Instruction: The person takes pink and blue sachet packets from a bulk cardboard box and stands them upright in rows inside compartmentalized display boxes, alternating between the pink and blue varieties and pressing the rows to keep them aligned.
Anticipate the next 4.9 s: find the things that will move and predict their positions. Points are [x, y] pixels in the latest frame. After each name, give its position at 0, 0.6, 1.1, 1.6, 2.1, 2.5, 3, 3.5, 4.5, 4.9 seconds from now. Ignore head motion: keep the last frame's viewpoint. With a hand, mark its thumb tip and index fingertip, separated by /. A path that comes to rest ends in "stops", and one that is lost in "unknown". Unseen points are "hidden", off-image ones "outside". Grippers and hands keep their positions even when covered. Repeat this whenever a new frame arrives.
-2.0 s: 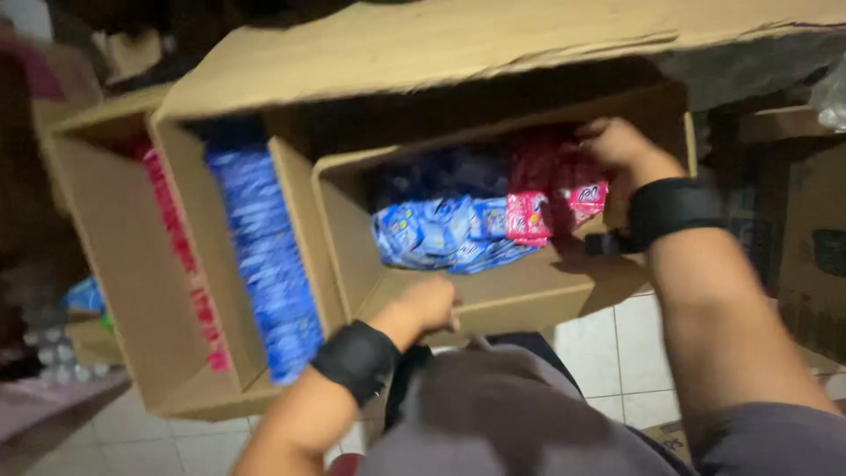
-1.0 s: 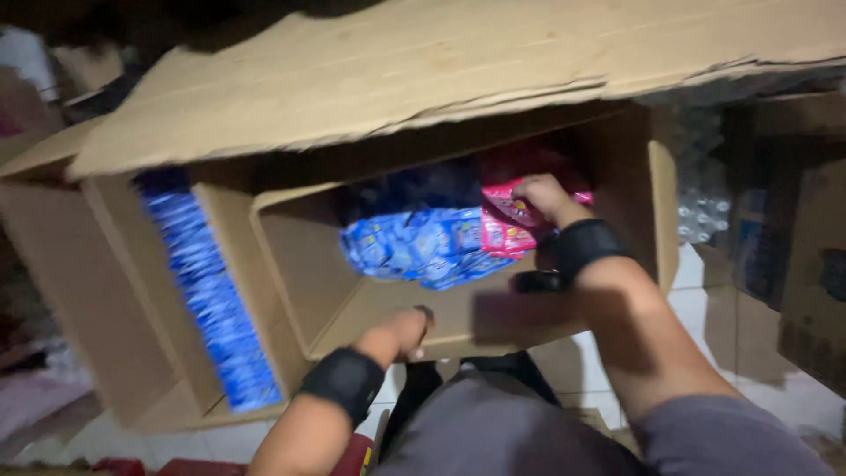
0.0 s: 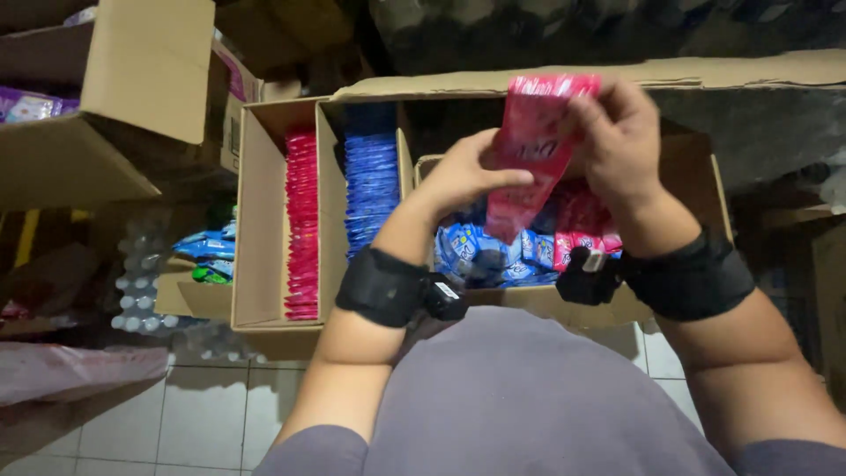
pink Del sachet strip: [535, 148] [576, 173] [488, 192] [450, 145] [485, 176] [489, 177] [493, 160] [410, 136] [474, 177] [484, 170]
left hand: [527, 181]/[530, 140] [494, 198]/[503, 171] [449, 146]/[443, 140] [449, 140]/[434, 116] [477, 156]/[471, 133] [483, 155]/[478, 145] [491, 150]/[492, 124] [348, 94]/[378, 89] [456, 133]/[453, 118] [489, 154]/[477, 120]
right hand: [572, 101]/[577, 105] [709, 138]/[710, 132] [501, 174]/[490, 142] [503, 186]/[498, 144] [508, 140]/[513, 122] [512, 147]/[512, 132] [513, 131]/[540, 67] [502, 192]/[499, 172] [483, 130]/[485, 123] [508, 100]/[519, 82]

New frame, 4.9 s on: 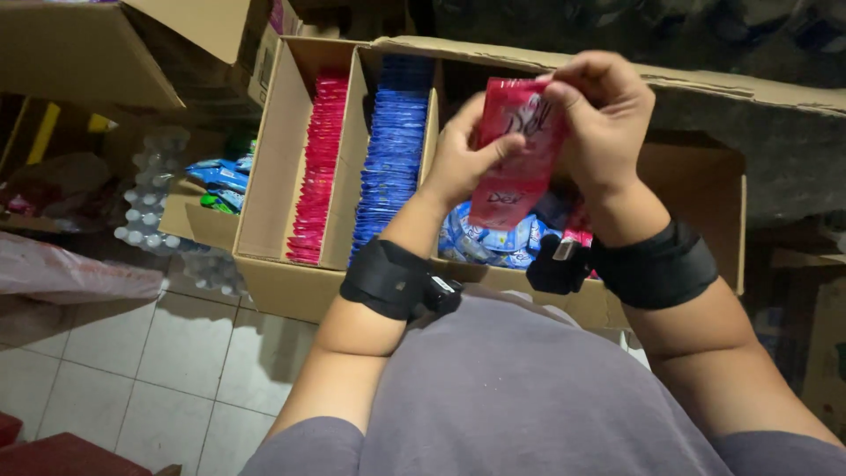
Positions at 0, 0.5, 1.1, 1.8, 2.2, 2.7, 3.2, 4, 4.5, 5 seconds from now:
pink Del sachet strip: [516, 148] [417, 103] [483, 124] [495, 132] [470, 117] [250, 250] [223, 327] [304, 212] [341, 248] [359, 262]
left hand: [521, 137]/[516, 102] [363, 55]/[371, 51] [467, 116]/[472, 107] [482, 96]/[473, 104] [473, 120]/[434, 91] [266, 244]/[250, 234] [231, 318]/[211, 316] [299, 228]/[287, 199] [330, 241]/[334, 243] [339, 268]/[348, 264]
right hand: [551, 86]/[566, 70] [501, 183]/[506, 130] [505, 129]/[516, 120] [490, 123]/[529, 44] [470, 151]/[473, 114] [306, 230]/[284, 193] [377, 265]/[372, 265] [354, 262]/[344, 256] [368, 254]/[360, 246] [353, 254]/[345, 244]

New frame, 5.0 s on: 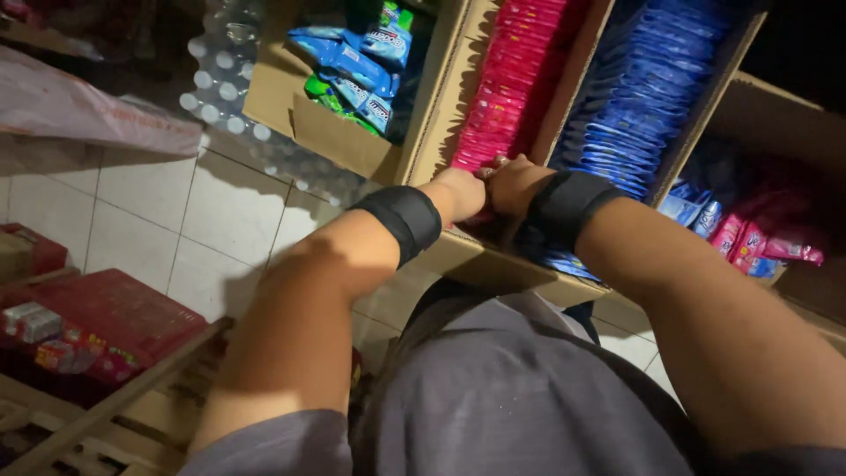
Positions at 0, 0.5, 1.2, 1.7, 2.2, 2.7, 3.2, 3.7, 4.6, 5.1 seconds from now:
pink Del sachet strip: [481, 209] [481, 201] [472, 201] [485, 191] hidden hidden hidden hidden hidden hidden
pink Del sachet strip: hidden hidden hidden hidden hidden hidden hidden [650, 231] [694, 218] outside
large open cardboard box: [753, 212] [753, 212] [753, 212] [753, 212] [753, 212] [753, 212] [753, 212] [647, 238] [798, 270] [798, 270]
left hand: [456, 210]/[464, 203] [470, 208]/[476, 196] [449, 197]/[447, 196] [444, 198]/[439, 196] [446, 200]/[438, 199] [459, 197]/[448, 196] [544, 169]/[530, 169] [534, 289]/[528, 287] [637, 239]/[683, 189] outside
right hand: [488, 210]/[474, 184] [501, 216]/[500, 185] [502, 219]/[500, 211] [535, 206]/[516, 171] [666, 282]/[658, 249] [802, 312]/[813, 280] outside [647, 207]/[663, 192] [721, 236]/[711, 222] outside

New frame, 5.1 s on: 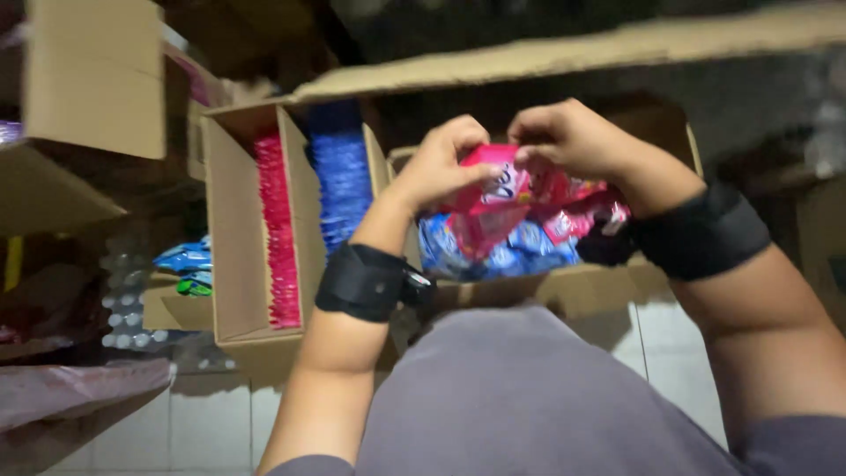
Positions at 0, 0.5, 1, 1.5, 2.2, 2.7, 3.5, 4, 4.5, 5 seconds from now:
pink Del sachet strip: [494, 196] [452, 153] [440, 137] [445, 135] [467, 150] [419, 130] [461, 157] [453, 143] [407, 122] [377, 131]
left hand: [497, 174]/[490, 154] [408, 121]/[399, 106] [415, 52]/[409, 29] [416, 93]/[386, 58] [471, 123]/[454, 99] [347, 57]/[375, 64] [424, 116]/[446, 91] [427, 103]/[441, 97] [386, 82]/[392, 65] [337, 95]/[348, 84]
right hand: [520, 157]/[515, 145] [488, 147]/[481, 136] [485, 103]/[502, 67] [473, 81]/[472, 52] [524, 84]/[511, 78] [461, 160]/[449, 100] [467, 86]/[474, 80] [463, 94]/[491, 62] [457, 139]/[463, 66] [462, 181]/[446, 160]

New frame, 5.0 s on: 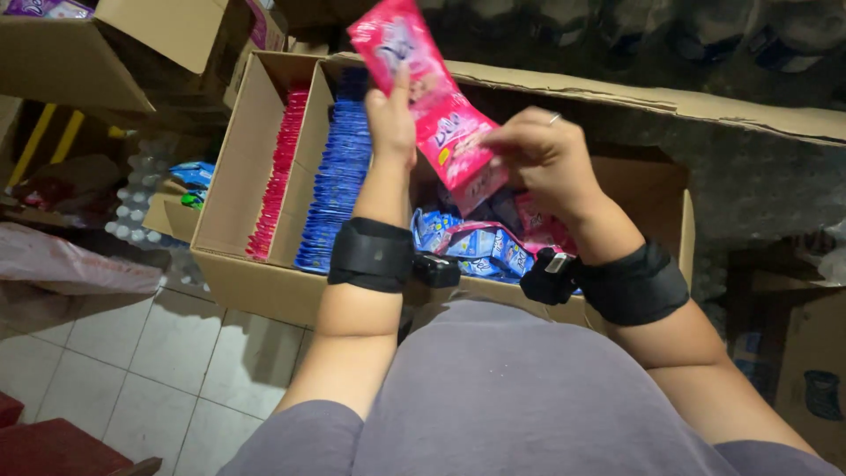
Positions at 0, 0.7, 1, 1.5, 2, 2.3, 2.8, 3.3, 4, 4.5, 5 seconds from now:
pink Del sachet strip: [430, 106] [510, 124] [451, 139] [268, 132] [278, 99] [284, 96] [291, 99] [302, 122] [296, 127] [271, 106] [271, 106]
large open cardboard box: [545, 235] [545, 235] [545, 235] [545, 235] [545, 235] [545, 235] [545, 235] [545, 235] [545, 235] [545, 235] [518, 249]
left hand: [401, 67]/[412, 62] [500, 120]/[503, 106] [469, 146]/[424, 133] [285, 147]/[250, 127] [276, 112]/[275, 105] [283, 113]/[273, 94] [295, 116]/[290, 86] [299, 131]/[295, 129] [309, 152]/[311, 158] [352, 195]/[361, 170] [391, 306]/[387, 310]
right hand: [496, 169]/[487, 144] [536, 96]/[561, 57] [464, 142]/[467, 105] [382, 196]/[376, 156] [354, 233]/[375, 189] [346, 240]/[371, 192] [338, 237]/[366, 189] [341, 240]/[370, 192] [333, 229]/[360, 182] [389, 212]/[396, 185] [483, 242]/[484, 237]

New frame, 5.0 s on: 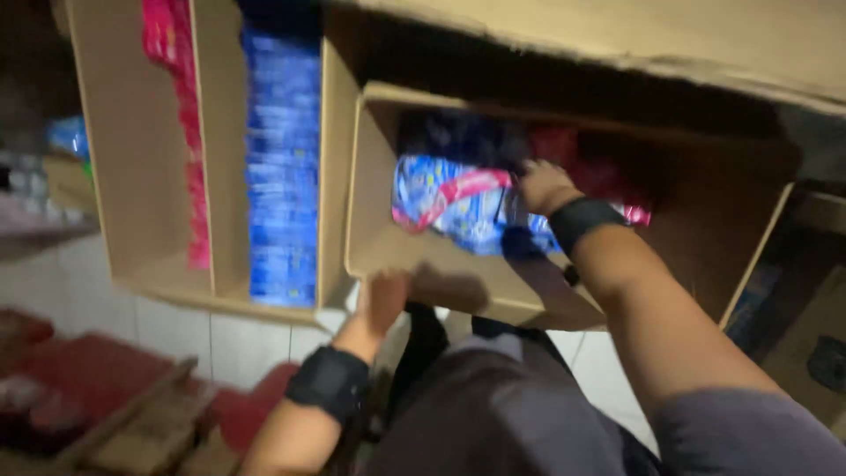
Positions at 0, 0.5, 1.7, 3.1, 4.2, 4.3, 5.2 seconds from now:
pink Del sachet strip: [473, 185] [518, 207] [462, 325] [407, 389] [404, 397] [384, 424] [315, 361]
large open cardboard box: [562, 212] [572, 200] [555, 347] stops
left hand: [402, 283]/[399, 284] [425, 286]/[427, 284] [466, 176]/[480, 123] [433, 247]/[475, 226] [416, 274]/[452, 226] [327, 352]/[415, 290] [218, 310]/[267, 281]
right hand: [518, 194]/[520, 182] [502, 220]/[499, 210] [496, 369]/[506, 351] [470, 391]/[523, 397] [428, 370]/[434, 381] [435, 338]/[440, 351] [404, 343]/[442, 251]

